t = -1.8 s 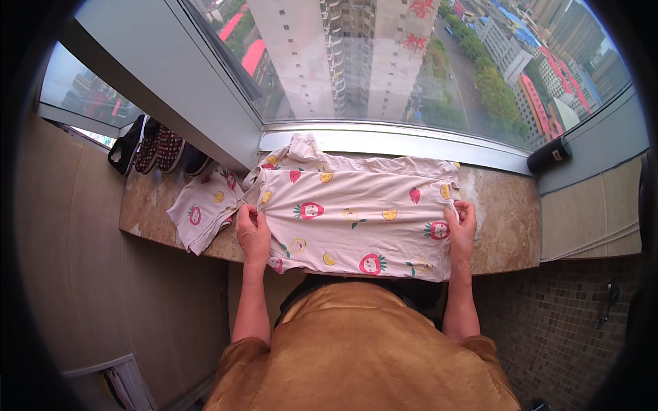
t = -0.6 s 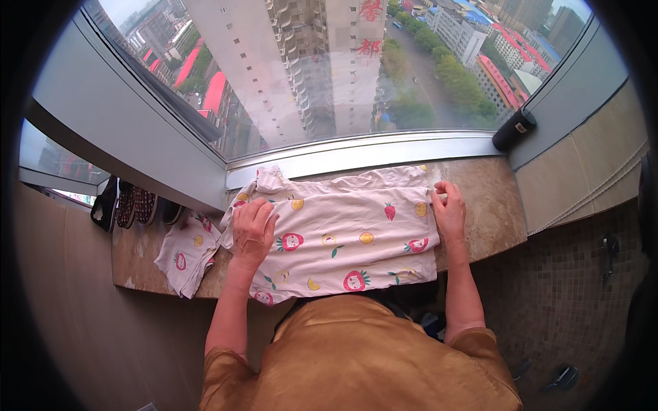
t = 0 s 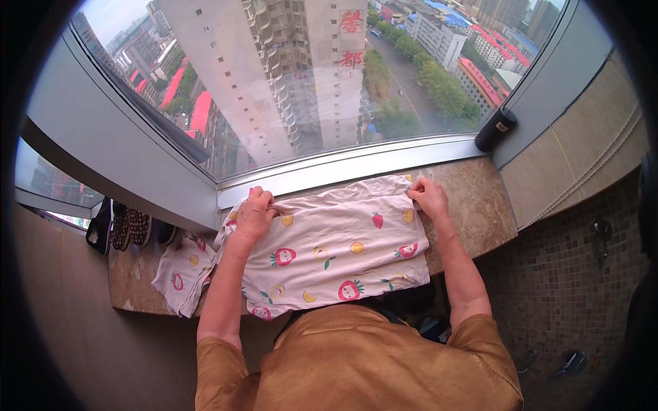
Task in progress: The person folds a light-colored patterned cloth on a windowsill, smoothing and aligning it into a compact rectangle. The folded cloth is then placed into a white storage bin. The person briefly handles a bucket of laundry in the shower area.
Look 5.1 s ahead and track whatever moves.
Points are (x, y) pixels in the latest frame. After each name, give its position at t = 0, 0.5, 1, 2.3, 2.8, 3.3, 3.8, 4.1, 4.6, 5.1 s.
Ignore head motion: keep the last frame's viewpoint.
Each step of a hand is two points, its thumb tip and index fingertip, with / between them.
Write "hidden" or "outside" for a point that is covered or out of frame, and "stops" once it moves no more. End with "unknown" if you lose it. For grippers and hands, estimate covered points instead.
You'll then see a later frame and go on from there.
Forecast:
left hand: (273, 210)/(270, 204) (274, 209)/(269, 206) (261, 188)/(257, 188) (253, 227)/(246, 221) (264, 255)/(260, 251) (270, 232)/(264, 220) (258, 209)/(255, 209) (267, 206)/(263, 196) (276, 208)/(271, 204) (279, 224)/(273, 210)
right hand: (408, 192)/(414, 191) (411, 191)/(417, 189) (413, 147)/(417, 149) (411, 173)/(409, 176) (404, 214)/(409, 211) (390, 186)/(397, 184) (406, 176)/(408, 181) (399, 177)/(399, 170) (387, 179)/(387, 172) (401, 187)/(407, 181)

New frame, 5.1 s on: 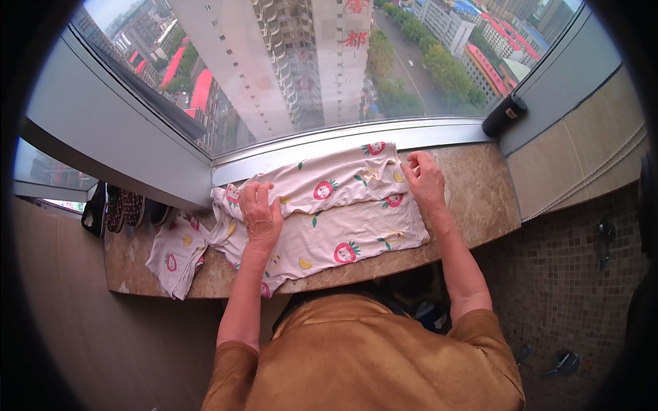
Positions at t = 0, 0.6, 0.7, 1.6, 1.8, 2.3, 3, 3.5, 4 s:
pale pink fruit-print T-shirt: (323, 215) (322, 216) (322, 217) (320, 218) (320, 218) (323, 236) (326, 229) (325, 214) (325, 226)
left hand: (277, 201)/(270, 186) (274, 228)/(265, 217) (274, 229)/(265, 216) (322, 274)/(317, 261) (316, 273)/(314, 268) (307, 294)/(303, 287) (245, 199)/(245, 194) (243, 159)/(242, 157) (251, 210)/(251, 204)
right hand: (405, 167)/(411, 161) (408, 179)/(411, 182) (407, 178)/(410, 182) (402, 197)/(395, 189) (402, 200)/(396, 189) (413, 234)/(408, 222) (412, 159)/(409, 157) (403, 120)/(404, 117) (411, 190)/(412, 185)

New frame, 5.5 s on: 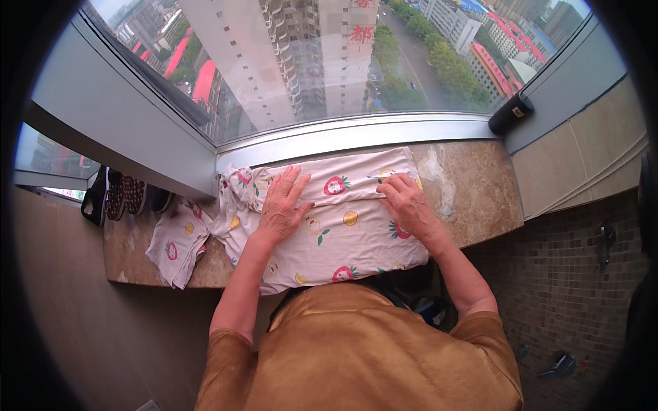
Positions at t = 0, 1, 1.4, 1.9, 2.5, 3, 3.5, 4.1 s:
pale pink fruit-print T-shirt: (327, 218) (325, 218) (320, 220) (320, 222) (321, 201) stops
left hand: (309, 204)/(304, 175) (295, 203)/(279, 169) (283, 259)/(262, 229) (256, 284)/(258, 277) (245, 220)/(244, 214) (244, 226)/(238, 209) (248, 240)/(231, 224) (254, 239)/(242, 233)
right hand: (387, 195)/(384, 186) (385, 177)/(393, 151) (389, 235)/(393, 203) (407, 259)/(401, 254) (408, 203)/(410, 206) (406, 208)/(408, 198) (411, 213)/(416, 188) (418, 194)/(420, 191)

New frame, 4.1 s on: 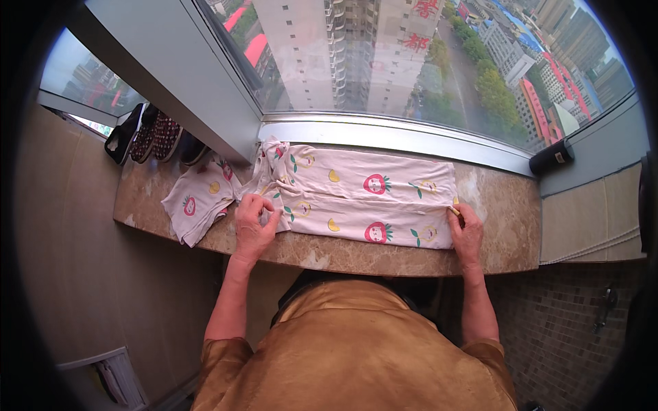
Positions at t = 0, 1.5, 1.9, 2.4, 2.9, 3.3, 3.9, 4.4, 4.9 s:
pale pink fruit-print T-shirt: (356, 195) (348, 191) (350, 194) (354, 197) (363, 208) (370, 208) (363, 205) stops
left hand: (280, 214)/(270, 206) (263, 192)/(262, 192) (265, 206)/(250, 202) (258, 215)/(253, 212) (269, 223)/(260, 214) (294, 179)/(274, 162) (289, 168)/(293, 161) (285, 160)/(284, 160) (285, 191)/(291, 169)
right hand: (451, 212)/(453, 210) (414, 220)/(413, 209) (446, 205)/(463, 201) (454, 201)/(462, 198) (453, 196)/(464, 185) (310, 155)/(325, 140) (308, 176)/(312, 166) (325, 211)/(325, 205) (327, 205)/(330, 193)

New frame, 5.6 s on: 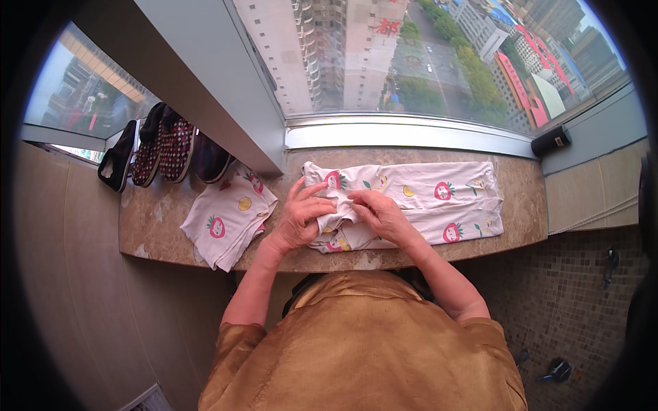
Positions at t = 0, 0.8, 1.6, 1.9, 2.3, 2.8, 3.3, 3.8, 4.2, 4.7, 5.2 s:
left hand: (322, 216)/(334, 211) (318, 184)/(322, 168) (315, 156)/(319, 157) (318, 158)/(317, 149) (348, 179)/(352, 168) (345, 190)/(348, 184) (351, 197)/(357, 190) (352, 191)/(357, 181) (326, 179)/(327, 167) (310, 160)/(310, 142) (316, 164)/(311, 163)
right hand: (353, 208)/(354, 200) (377, 183)/(371, 180) (387, 184)/(378, 177) (385, 185)/(379, 172) (378, 182)/(379, 169) (373, 204)/(369, 185) (383, 220)/(382, 220) (387, 192)/(391, 181) (376, 207)/(371, 196) (372, 203)/(370, 187) (379, 206)/(378, 180)

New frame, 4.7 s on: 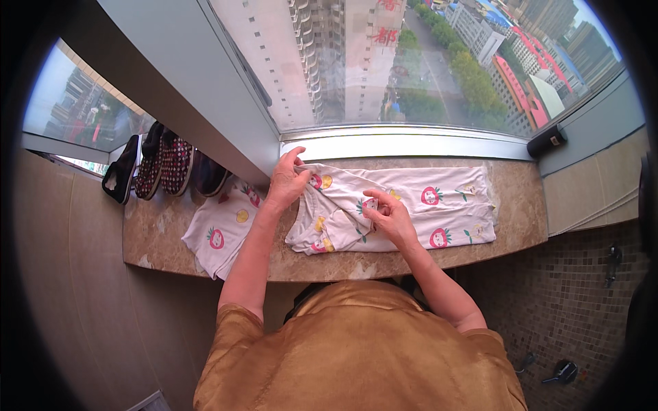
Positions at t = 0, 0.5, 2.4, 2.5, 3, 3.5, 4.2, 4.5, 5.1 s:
left hand: (305, 172)/(305, 155) (311, 177)/(306, 176) (332, 241)/(321, 215) (331, 240)/(322, 218) (324, 238)/(318, 229) (316, 230)/(296, 216) (297, 237)/(293, 233) (288, 231)/(288, 229) (297, 246)/(294, 232)
right hand: (366, 213)/(365, 198) (374, 216)/(372, 190) (358, 230)/(357, 219) (361, 222)/(359, 213) (342, 227)/(339, 211) (332, 215)/(328, 197) (358, 246)/(355, 242) (354, 245)/(353, 243) (321, 230)/(310, 221)

